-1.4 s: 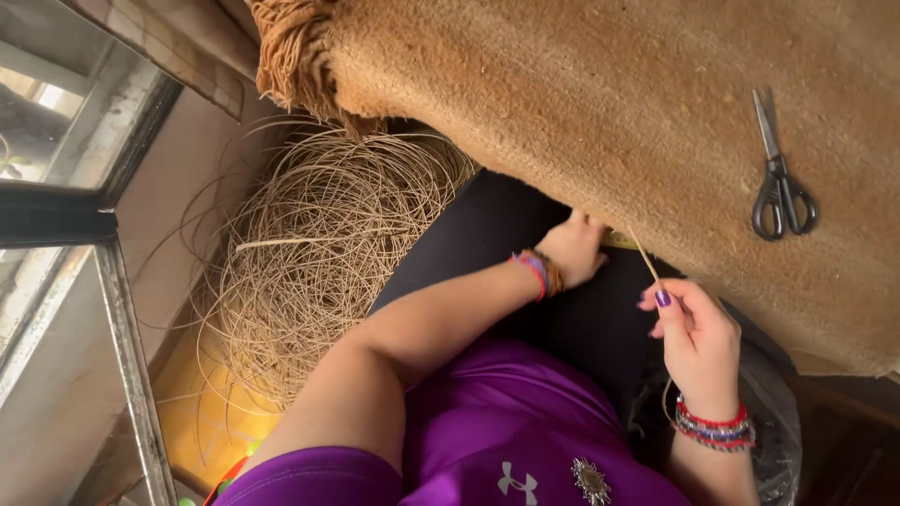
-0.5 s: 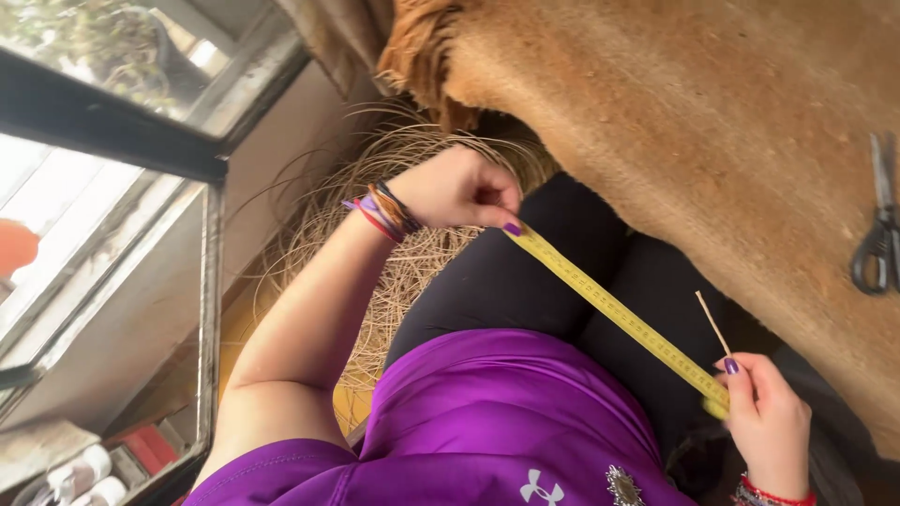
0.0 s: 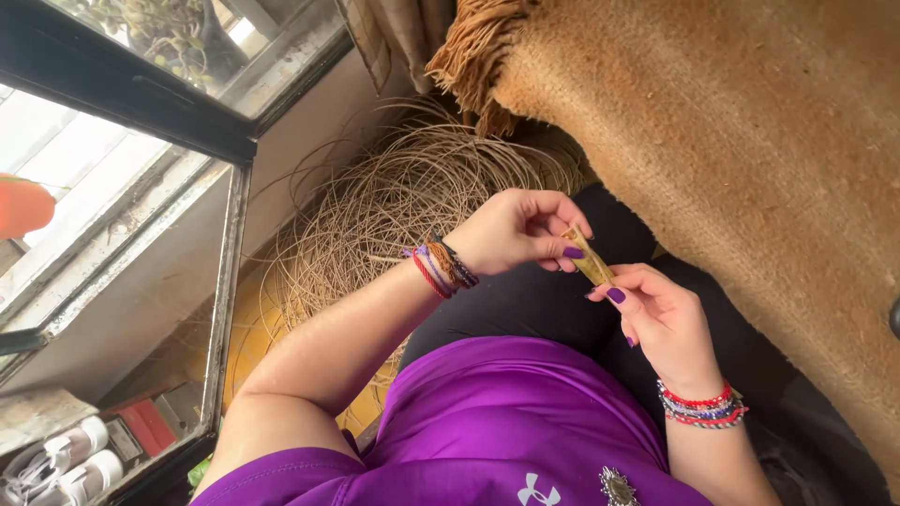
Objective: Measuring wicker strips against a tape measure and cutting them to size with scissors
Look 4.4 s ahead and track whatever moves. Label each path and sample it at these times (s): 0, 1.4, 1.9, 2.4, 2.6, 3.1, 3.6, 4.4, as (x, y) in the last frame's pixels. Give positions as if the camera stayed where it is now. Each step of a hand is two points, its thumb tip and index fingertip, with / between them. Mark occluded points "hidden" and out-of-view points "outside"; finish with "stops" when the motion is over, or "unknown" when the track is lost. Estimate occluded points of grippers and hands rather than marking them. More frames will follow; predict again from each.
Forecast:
yellow tape measure: (591, 261) (574, 315) (613, 344) (590, 353) (591, 361) (557, 326) (621, 392) (641, 395)
long wicker strip: (598, 267) (591, 331) (649, 348) (633, 359) (626, 367) (707, 428) (717, 442) (718, 439)
left hand: (581, 254)/(585, 238) (510, 236)/(536, 168) (645, 325)/(632, 318) (514, 242)/(508, 245) (546, 269)/(547, 246) (684, 411)/(676, 412) (636, 371)/(623, 371) (621, 337)/(622, 337)
right hand: (613, 288)/(600, 294) (694, 418)/(679, 417) (741, 449)/(719, 442) (761, 488)/(747, 493) (736, 467)/(722, 468) (739, 461)/(726, 452) outside outside

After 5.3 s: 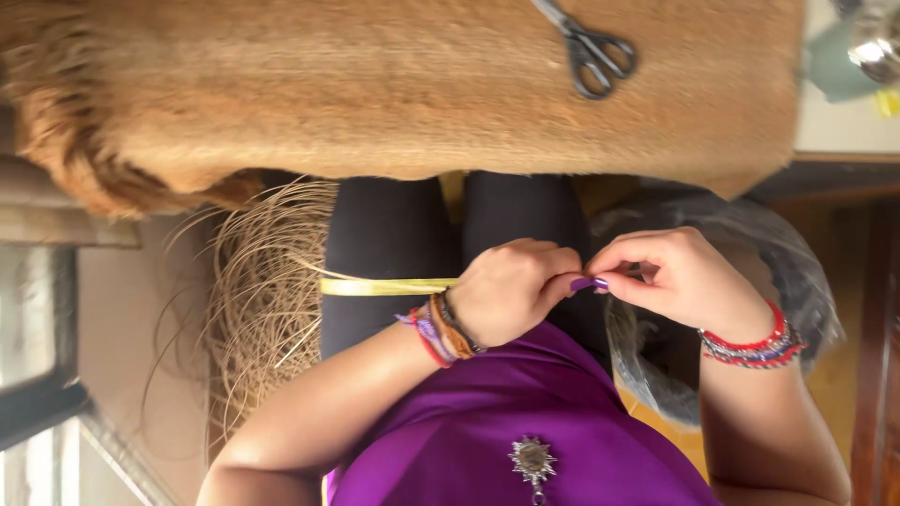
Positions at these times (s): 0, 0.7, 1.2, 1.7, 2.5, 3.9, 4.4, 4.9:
yellow tape measure: (415, 287) (460, 285) stops
long wicker strip: (586, 277) (513, 224) (510, 243) (496, 233) (512, 216) (457, 214) (332, 275) (442, 223)
left hand: (582, 280)/(570, 284) (504, 231)/(513, 221) (516, 249)/(524, 223) (485, 214)/(486, 215) (175, 170)/(67, 155) (369, 240)/(360, 242) (474, 247)/(469, 224) (418, 237)/(418, 228)
right hand: (602, 283)/(592, 281) (521, 233)/(481, 230) (511, 255)/(510, 281) (507, 244)/(495, 264) (617, 231)/(598, 234) (568, 209)/(560, 212) (488, 231)/(481, 237) (491, 215)/(479, 220)

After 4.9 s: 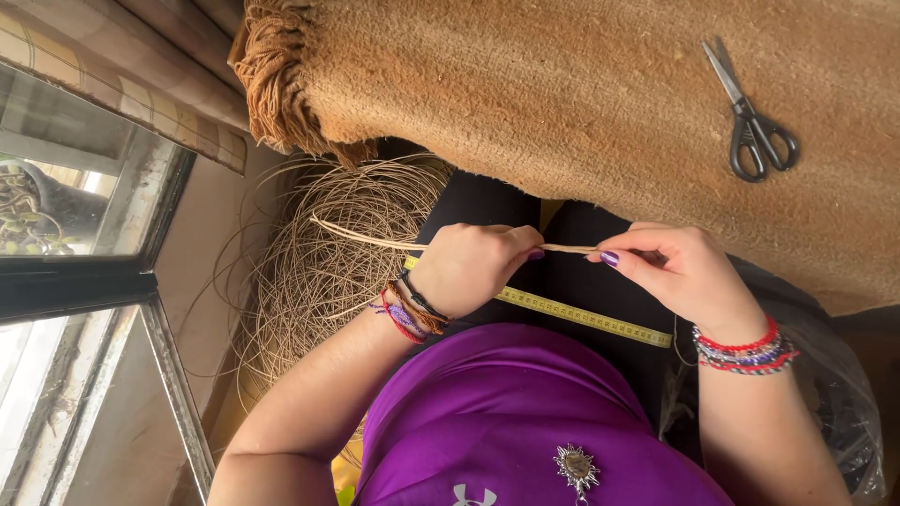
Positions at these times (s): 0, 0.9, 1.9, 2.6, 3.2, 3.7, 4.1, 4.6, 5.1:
yellow tape measure: (541, 305) (526, 285) (589, 291) (565, 268) (568, 272) (550, 235) (529, 241) (577, 226) (608, 291)
long wicker strip: (560, 249) (450, 222) (574, 228) (520, 216) (509, 219) (549, 229) (543, 225) (475, 238) (455, 259)
left hand: (536, 254)/(534, 245) (471, 278)/(463, 269) (515, 272)/(509, 264) (556, 274)/(557, 256) (570, 258)/(570, 255) (455, 181)/(457, 188) (368, 157)/(371, 170) (636, 304)/(659, 258) (607, 275)/(605, 274)
right hand: (610, 257)/(594, 257) (530, 240)/(523, 249) (669, 285)/(652, 287) (595, 261)/(587, 259) (572, 247)/(557, 235) (638, 276)/(629, 269) (693, 309)/(682, 310) (685, 304)/(681, 302) (681, 315)/(666, 309)

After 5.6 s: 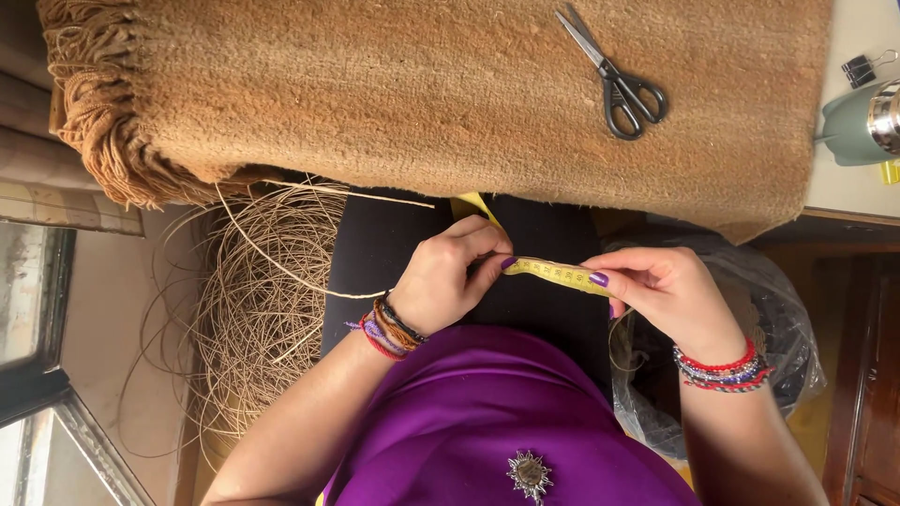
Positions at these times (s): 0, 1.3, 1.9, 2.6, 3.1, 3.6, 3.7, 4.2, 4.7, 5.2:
yellow tape measure: (534, 267) (522, 316) (541, 258) stops
black-handled scissors: (610, 73) (610, 73) (615, 92) (551, 277) (530, 294) (522, 289) (522, 288) (566, 105) stops
long wicker strip: (359, 295) (520, 277) (522, 188) (506, 241) (502, 264) (496, 276) (496, 279) (462, 279) (499, 198) (487, 267)
left hand: (506, 255)/(509, 258) (500, 281)/(499, 275) (487, 205)/(492, 204) (484, 256)/(483, 228) (488, 280)/(491, 282) (492, 288)/(492, 311) (498, 289)/(495, 317) (495, 248)/(496, 265) (504, 207)/(511, 217) (495, 213)/(493, 209)
right hand: (596, 279)/(578, 270) (547, 270)/(531, 261) (625, 150)/(630, 97) (550, 333)/(532, 296) (520, 343)/(513, 305) (513, 334)/(517, 323) (513, 337)/(514, 324) (596, 155)/(591, 122) (516, 251)/(498, 269) (519, 228)/(496, 246)

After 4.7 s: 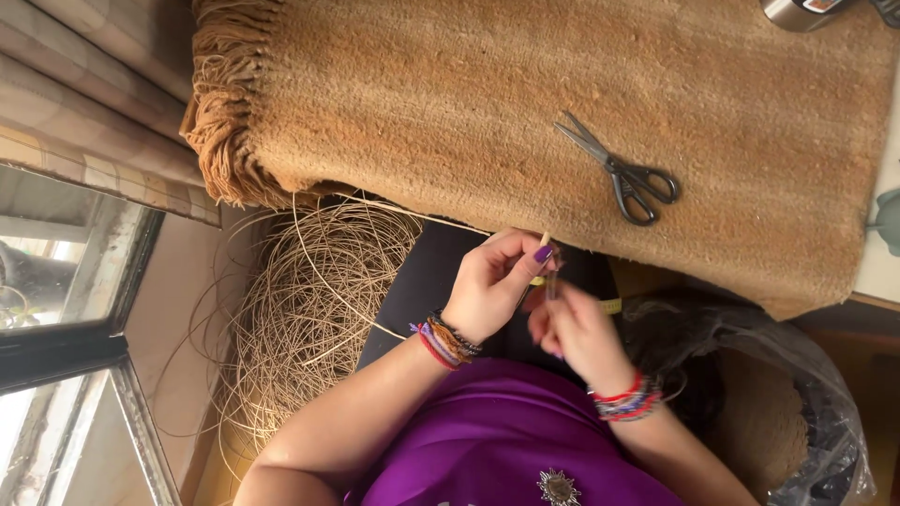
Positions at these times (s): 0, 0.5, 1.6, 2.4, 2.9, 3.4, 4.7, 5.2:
long wicker strip: (543, 245) (525, 307) (495, 235) (556, 259) (609, 317) (552, 293) (547, 248) (457, 313)
left hand: (548, 253)/(553, 263) (539, 257)/(538, 254) (318, 171)/(320, 163) (391, 243)/(410, 228) (599, 339)/(584, 330) (482, 302)/(464, 236) (417, 239)/(424, 239) (592, 331)/(595, 279)
right hand: (552, 296)/(532, 310) (560, 275)/(535, 288) (687, 320)/(666, 323) (774, 325)/(758, 317) (652, 334)/(638, 325) (697, 340)/(683, 328) (710, 307)/(698, 298) (589, 306)/(584, 315)

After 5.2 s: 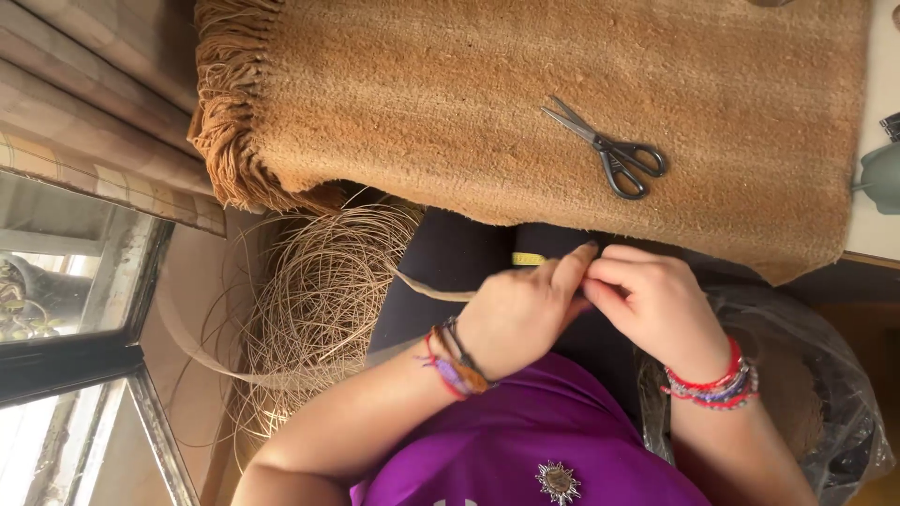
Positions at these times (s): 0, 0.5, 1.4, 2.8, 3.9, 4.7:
black-handled scissors: (602, 145) (602, 145) (602, 145) (589, 268) (549, 277) (557, 280)
long wicker strip: (457, 297) (510, 220) (514, 254) (459, 224) (521, 268) (530, 244)
left hand: (588, 304)/(588, 253) (378, 230)/(389, 229) (400, 242)/(398, 244) (440, 233)/(443, 264) (504, 280)/(508, 316) (525, 263)/(539, 278)
right hand: (585, 281)/(581, 291) (662, 272)/(655, 265) (650, 286)/(640, 290) (605, 301)/(585, 268) (539, 323)/(542, 306) (569, 310)/(544, 314)

